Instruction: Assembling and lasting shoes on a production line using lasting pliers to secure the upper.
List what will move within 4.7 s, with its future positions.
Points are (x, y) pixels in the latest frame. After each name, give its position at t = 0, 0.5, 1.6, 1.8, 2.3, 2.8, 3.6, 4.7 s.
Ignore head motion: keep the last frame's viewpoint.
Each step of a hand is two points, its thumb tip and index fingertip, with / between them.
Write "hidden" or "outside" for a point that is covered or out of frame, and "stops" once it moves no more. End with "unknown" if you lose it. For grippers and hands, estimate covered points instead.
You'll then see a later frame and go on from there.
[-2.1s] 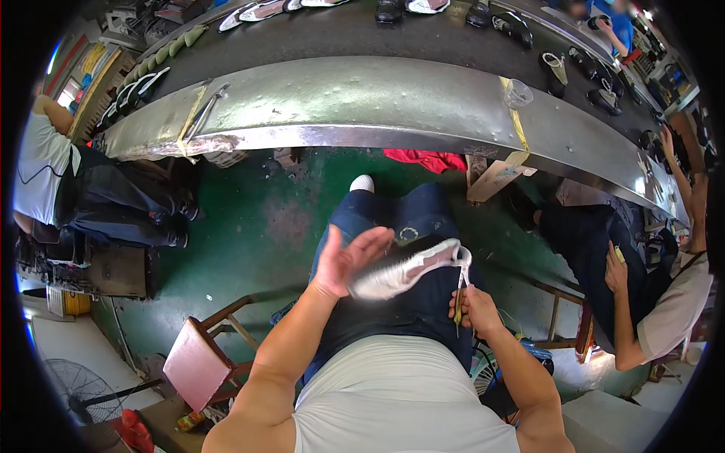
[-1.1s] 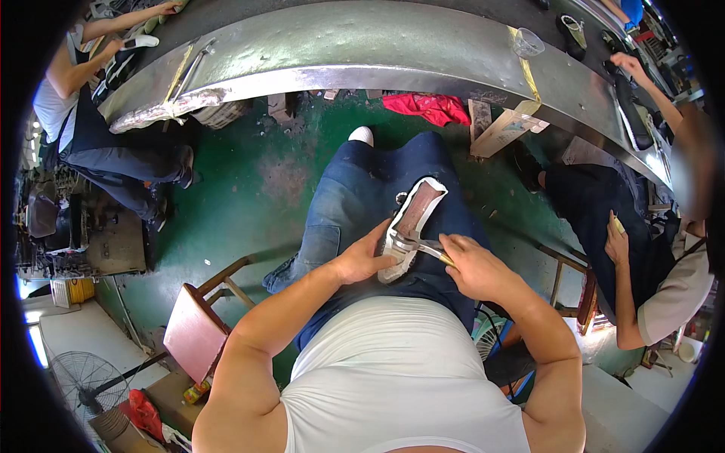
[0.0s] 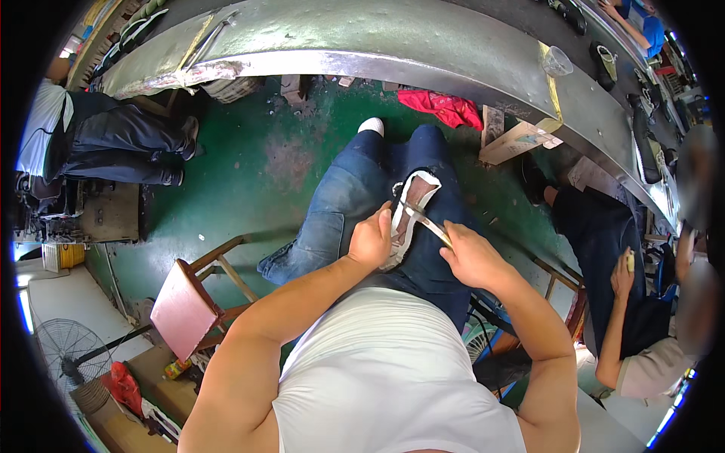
metal lasting pliers: (431, 226) (441, 205) (421, 237) (413, 245) (433, 222) stops
black loafer on a green last: (409, 217) (413, 216) (405, 221) (402, 216) (434, 210) (414, 109) (450, 26) (586, 53)
left hand: (386, 212)/(389, 203) (409, 229)/(414, 199) (397, 251)/(387, 208) (397, 254)/(385, 206) (368, 198)/(383, 132) (377, 98)/(405, 98) (407, 25)/(440, 37) (403, 63)/(398, 45)
right hand: (442, 249)/(445, 234) (442, 221)/(449, 222) (425, 256)/(441, 258) (423, 259)/(432, 260) (459, 200)/(419, 185) (434, 168)/(432, 117) (448, 96)/(476, 47) (572, 63)/(585, 75)

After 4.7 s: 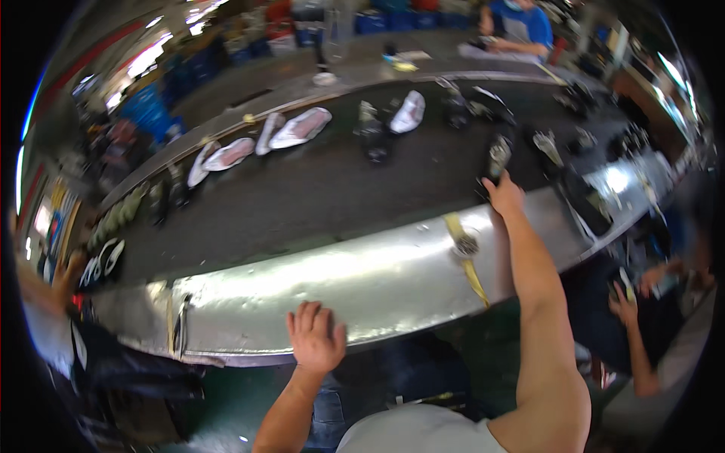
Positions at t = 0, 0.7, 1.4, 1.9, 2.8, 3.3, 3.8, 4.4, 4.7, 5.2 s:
metal lasting pliers: (426, 400) (426, 400) (426, 400) (426, 400) (426, 400) (426, 400) (418, 432) (452, 409) (419, 425) (404, 410)
black loafer on a green last: (496, 162) (521, 164) stops
black loafer on a green last: (300, 128) (300, 128) (300, 128) (300, 128) (301, 143) (244, 298) (260, 297) (390, 413) stops
black loafer on a green last: (270, 133) (270, 133) (270, 133) (270, 133) (277, 138) (213, 291) (232, 306) stops
left hand: (340, 327)/(329, 312) (335, 325)/(327, 310) (319, 289)/(310, 279) (292, 145)/(271, 133) (298, 158)/(277, 159) (232, 335)/(211, 333) (282, 279)/(262, 258) (376, 406)/(357, 382) (375, 409)/(369, 388) (379, 404)/(373, 382)
right hand: (488, 183)/(505, 179) (521, 187)/(525, 177) (527, 187)/(530, 178) (525, 192)/(531, 181) (503, 204)/(503, 201) (424, 297)/(423, 292) (436, 443)/(436, 427) (452, 432)/(448, 425) (423, 440)/(419, 432) (412, 415)/(414, 408)

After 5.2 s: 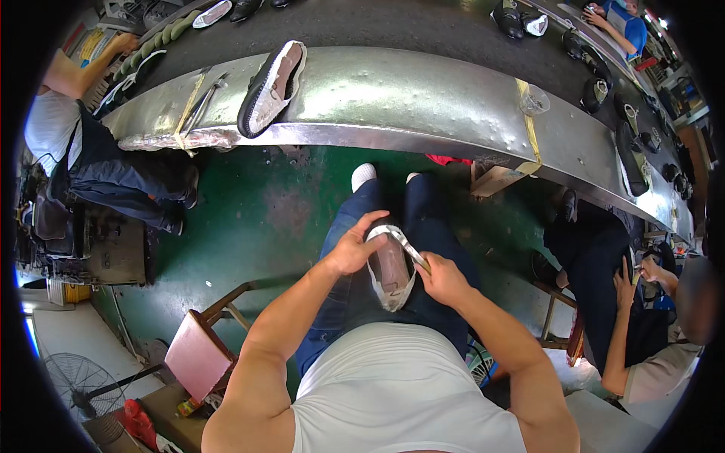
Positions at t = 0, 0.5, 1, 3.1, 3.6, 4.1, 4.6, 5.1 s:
metal lasting pliers: (413, 254) (426, 326) (426, 326) (426, 326) (426, 326) (431, 327) (446, 314) (420, 298)
black loafer on a green last: (390, 266) (399, 244) (410, 287) (401, 252) (405, 262) (406, 263) (411, 270) (409, 269)
left hand: (386, 239)/(388, 213) (391, 259)/(380, 208) (401, 262)/(415, 254) (406, 271)/(409, 242) (402, 275)/(415, 250) (391, 260)/(393, 258) (394, 302)/(385, 258) (384, 265)/(390, 261)
right hand: (414, 269)/(418, 263) (436, 283)/(423, 286) (419, 264)/(402, 273) (431, 215)/(427, 208) (437, 218)/(432, 224) (448, 337)/(450, 315) (452, 334)/(451, 320) (439, 306)/(442, 297)

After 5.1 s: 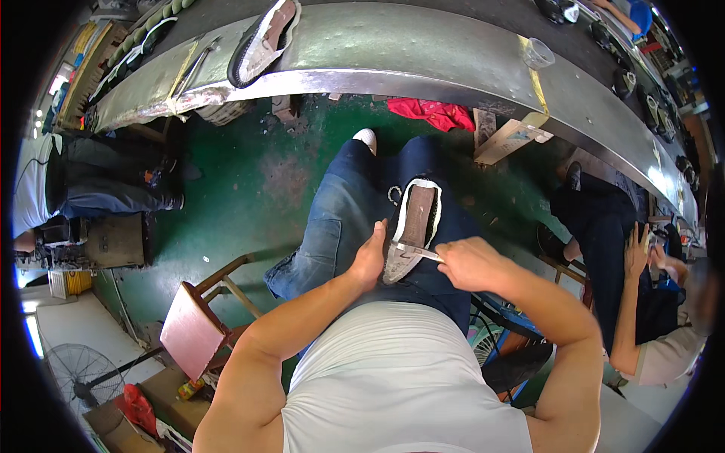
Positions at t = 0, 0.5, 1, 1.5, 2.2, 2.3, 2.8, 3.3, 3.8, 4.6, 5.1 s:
metal lasting pliers: (425, 254) (434, 232) (458, 198) (429, 241) (470, 253) (470, 251) (446, 249) (438, 241) (431, 238) (428, 241) (442, 246)
black loafer on a green last: (412, 229) (417, 221) (425, 219) (418, 227) (404, 230) (406, 234) (419, 235) (414, 229) (412, 225) (413, 231) (404, 227)
left hand: (385, 225)/(392, 223) (396, 229)/(393, 209) (415, 243)/(424, 214) (400, 248)/(384, 219) (426, 197)/(409, 169) (420, 226)/(414, 195) (404, 244)/(402, 239) (402, 233)/(393, 207) (401, 231)/(401, 199) (407, 243)/(389, 204) (393, 244)/(389, 210)
right hand: (444, 270)/(448, 261) (449, 252)/(452, 239) (450, 234)/(459, 234) (435, 250)/(444, 253) (457, 272)/(455, 268) (458, 273)/(456, 267) (451, 271)/(454, 263) (444, 265)/(446, 253) (425, 267)/(425, 265) (434, 249)/(445, 252) (448, 256)/(447, 265)

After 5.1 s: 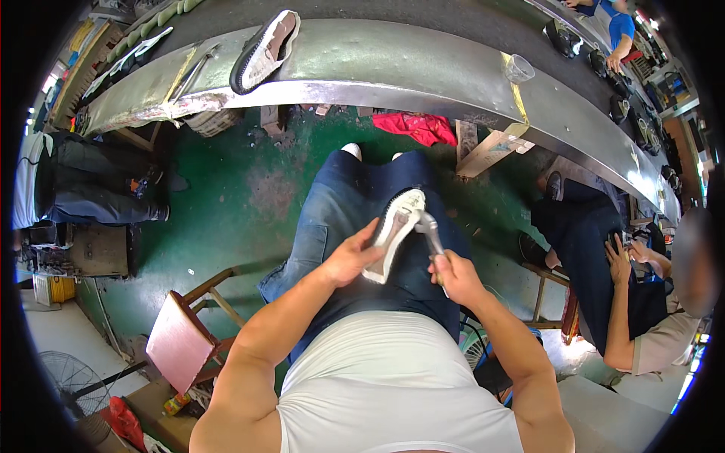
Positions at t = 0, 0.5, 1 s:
metal lasting pliers: (435, 243) (420, 281) (408, 278)
black loafer on a green last: (393, 233) (384, 224) (380, 222)
left hand: (383, 250)/(378, 218) (358, 201)/(394, 210) (353, 203)/(391, 212)
right hand: (437, 260)/(436, 269) (425, 288)/(435, 263) (412, 273)/(416, 253)

